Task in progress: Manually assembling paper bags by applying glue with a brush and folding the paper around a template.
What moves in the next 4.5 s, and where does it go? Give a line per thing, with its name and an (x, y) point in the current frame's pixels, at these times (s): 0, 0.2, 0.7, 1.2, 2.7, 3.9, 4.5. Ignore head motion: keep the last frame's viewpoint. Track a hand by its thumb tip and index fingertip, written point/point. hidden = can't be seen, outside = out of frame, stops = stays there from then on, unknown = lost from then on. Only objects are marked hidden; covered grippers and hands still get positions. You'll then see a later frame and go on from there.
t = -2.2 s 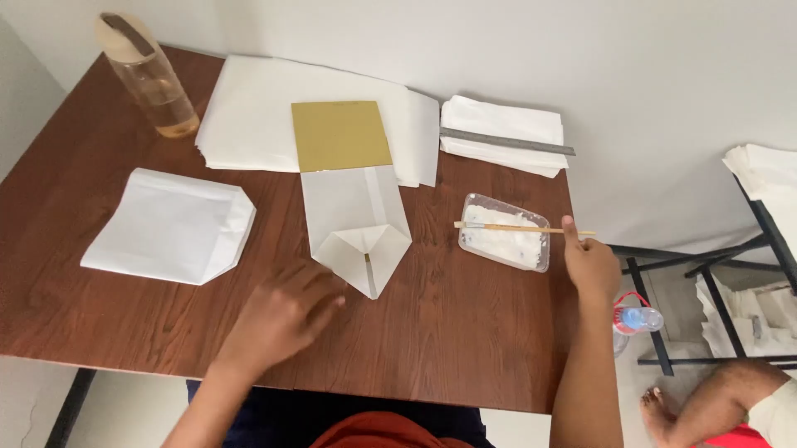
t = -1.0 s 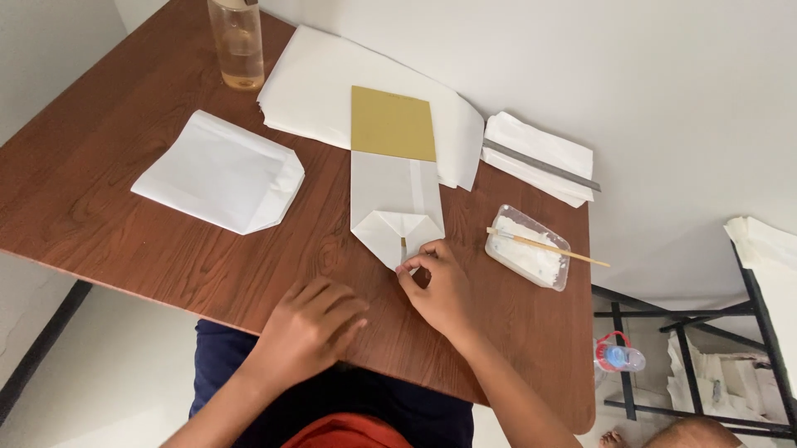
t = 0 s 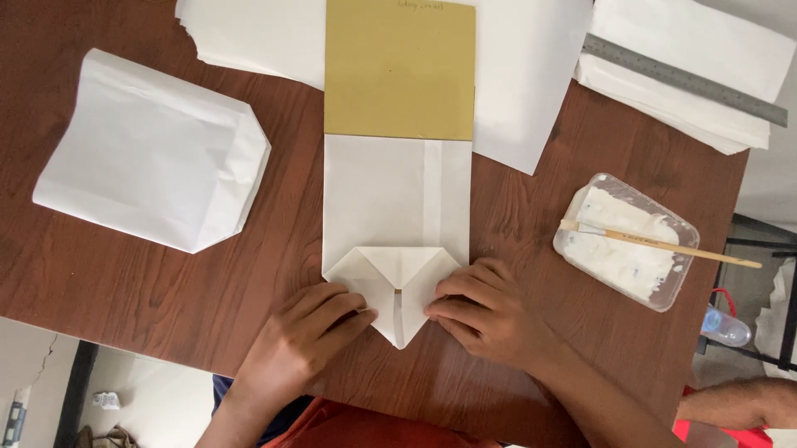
yellow cardboard template: (400, 77) (409, 88) (408, 82) (402, 87) (403, 95) (396, 99) (392, 107)
left hand: (351, 314)/(368, 314) (350, 314)/(362, 309) (356, 319)/(367, 316) (384, 318)/(360, 296) (397, 301)/(393, 301) (394, 277)/(384, 288) (385, 282)/(376, 254)
right hand: (427, 305)/(433, 311) (431, 306)/(431, 311) (444, 312)/(445, 315) (428, 307)/(437, 309) (422, 304)/(422, 288) (414, 289)/(420, 288) (410, 280)/(430, 272)

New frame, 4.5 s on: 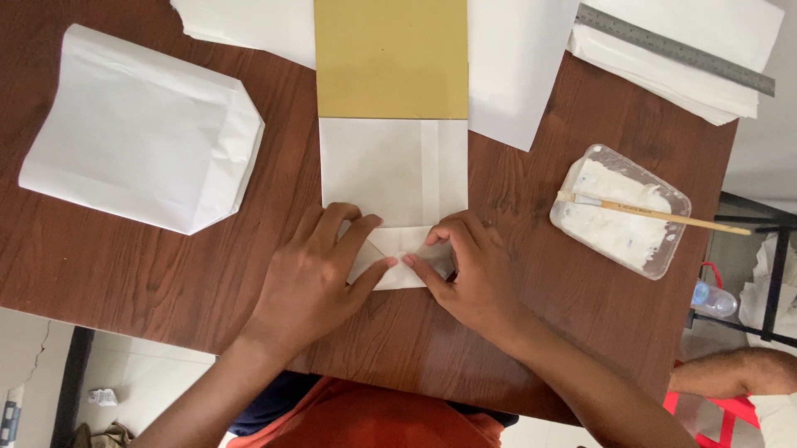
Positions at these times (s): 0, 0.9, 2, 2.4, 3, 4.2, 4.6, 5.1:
yellow cardboard template: (392, 68) (392, 69) (396, 64) (396, 46) (393, 45) (400, 44) (400, 49) (373, 35)
left hand: (386, 255)/(376, 227) (392, 255)/(378, 231) (401, 240)/(380, 228) (397, 234)/(370, 225) (369, 263)/(378, 225) (372, 325)/(374, 268) (373, 326)/(374, 279) (341, 342)/(337, 342)
right hand: (410, 253)/(430, 245) (415, 260)/(428, 230) (429, 273)/(430, 240) (425, 268)/(433, 239) (374, 261)/(424, 222) (418, 310)/(419, 280) (458, 227)/(472, 210) (479, 241)/(483, 212)

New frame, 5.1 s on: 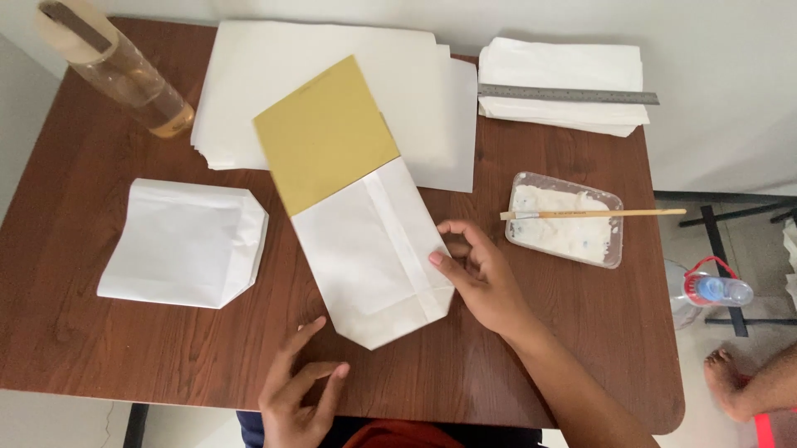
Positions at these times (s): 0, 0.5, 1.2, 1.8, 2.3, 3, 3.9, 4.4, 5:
white paper bag: (372, 255) (302, 352) (372, 238) (455, 159) (279, 277) (160, 250) (168, 249) stops
yellow cardboard template: (329, 139) (98, 341) (87, 354) (376, 278) (376, 278) (376, 278) (372, 280) (420, 238) (537, 179)
left hand: (344, 365)/(342, 369) (144, 401)/(132, 364) (90, 415)/(109, 365) (290, 310)/(216, 265) (311, 360)/(328, 378) (192, 289)/(221, 322) (362, 326)/(327, 296) (338, 271)/(334, 230) (340, 169)/(351, 146)
right hand: (433, 258)/(434, 237) (406, 345)/(384, 310) (457, 268)/(450, 270) (474, 274)/(472, 286) (434, 291)/(411, 279) (447, 271)/(432, 265) (422, 249)/(434, 235) (483, 220)/(489, 203) (589, 206)/(605, 191)

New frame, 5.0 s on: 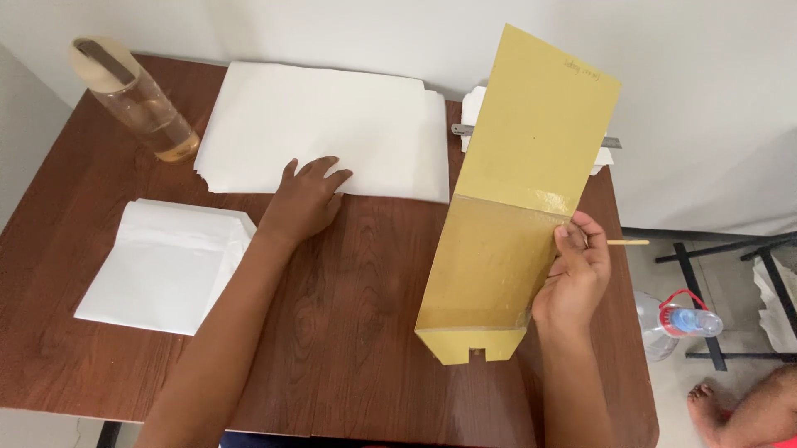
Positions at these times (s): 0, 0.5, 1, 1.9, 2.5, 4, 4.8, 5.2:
yellow cardboard template: (514, 208) (572, 197) (618, 220) (451, 233) (400, 256) (398, 262) stops
white paper sheet: (326, 134) (320, 136) (341, 262) (355, 320) (336, 336) stops
left hand: (336, 197)/(347, 176) (314, 169)/(317, 175) (349, 334)/(359, 323) (366, 385)/(359, 357) (319, 379)/(304, 345) (314, 391)/(298, 358) stops
right hand: (563, 235)/(577, 221) (606, 237)/(619, 227) (625, 237)/(642, 228) (501, 267)/(505, 222) (434, 283)/(440, 251) (422, 382)/(410, 354) stops

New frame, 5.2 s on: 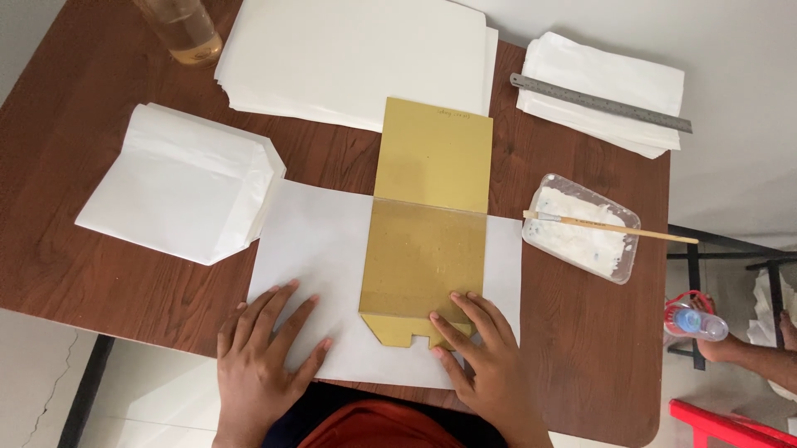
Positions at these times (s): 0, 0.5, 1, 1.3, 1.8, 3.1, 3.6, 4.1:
yellow cardboard template: (428, 217) (428, 217) (428, 217) (428, 217) (428, 217) (441, 185) (433, 212) (431, 215)
white paper sheet: (352, 284) (352, 284) (352, 284) (348, 287) (339, 302) (422, 289) (355, 286) (353, 284)
left hand: (325, 333)/(315, 299) (324, 335)/(312, 301) (317, 337)/(306, 313) (264, 350)/(213, 332) (306, 366)/(300, 352) (418, 395)/(419, 359) (321, 368)/(310, 368) (377, 343)/(356, 301)
right hand: (437, 346)/(433, 315) (437, 347)/(432, 317) (437, 346)/(432, 318) (435, 345)/(431, 318) (433, 353)/(429, 324) (469, 340)/(462, 301) (444, 344)/(448, 310) (437, 348)/(436, 321)

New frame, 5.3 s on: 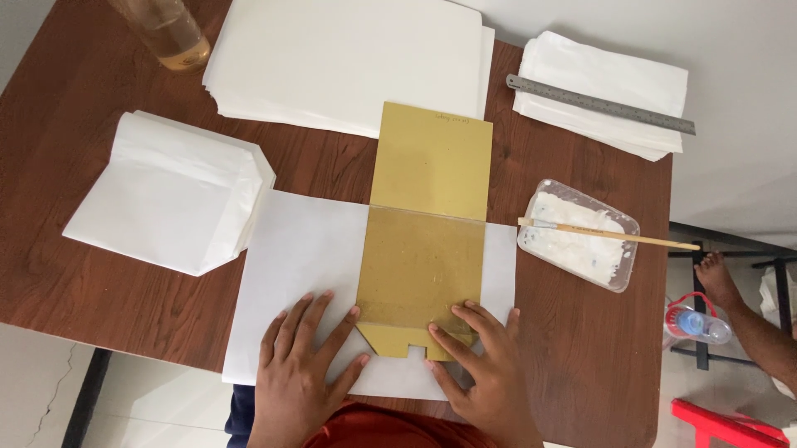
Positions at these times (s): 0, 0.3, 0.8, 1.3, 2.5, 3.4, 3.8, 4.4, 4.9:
white paper sheet: (349, 294) (349, 294) (349, 294) (349, 294) (346, 305) (420, 307) (412, 312) (413, 309) (417, 316)
left hand: (365, 353)/(356, 310) (364, 353)/(355, 310) (364, 354)/(354, 310) (365, 354)/(354, 310) (314, 397)/(319, 374) (432, 388)/(433, 364) (416, 286)/(437, 240) (415, 279)/(436, 238) (430, 296)/(433, 239)
right hand: (431, 359)/(432, 334) (431, 360)/(432, 334) (431, 362)/(433, 336) (434, 362)/(432, 336) (440, 355)/(447, 335) (463, 346)/(456, 330) (465, 344)/(456, 329) (363, 428)/(352, 356) outside/(352, 400)

